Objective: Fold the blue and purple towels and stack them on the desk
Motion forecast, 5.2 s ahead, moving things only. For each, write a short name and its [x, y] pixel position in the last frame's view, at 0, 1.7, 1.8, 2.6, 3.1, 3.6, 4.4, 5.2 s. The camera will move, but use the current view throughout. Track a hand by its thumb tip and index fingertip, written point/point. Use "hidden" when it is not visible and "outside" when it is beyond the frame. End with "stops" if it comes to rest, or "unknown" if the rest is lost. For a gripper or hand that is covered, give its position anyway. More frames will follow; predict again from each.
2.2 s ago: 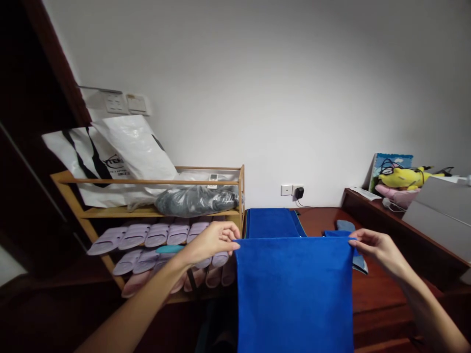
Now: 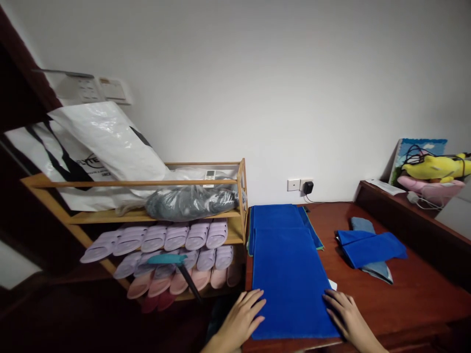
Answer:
blue towel: [289, 277] [289, 281] [287, 280] [283, 259] [285, 282] [287, 286] [291, 275] [294, 275]
stack of spread blue towels: [280, 221] [280, 221] [280, 221] [278, 217] [281, 234] stops
left hand: [263, 317]/[270, 302] [253, 319]/[256, 319] [252, 287]/[258, 284] [270, 246]/[267, 234] [273, 271]/[270, 254] [258, 269]/[262, 260] [258, 243]/[254, 252] [256, 245]/[255, 247]

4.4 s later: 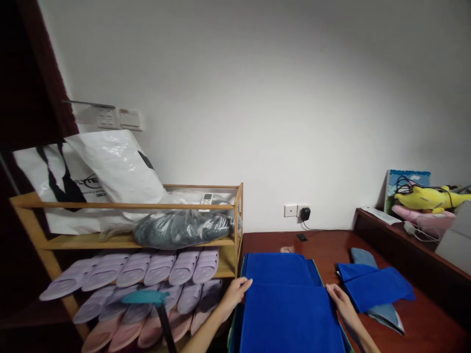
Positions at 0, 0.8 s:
right hand: [326, 287]/[328, 296] [338, 290]/[339, 295]

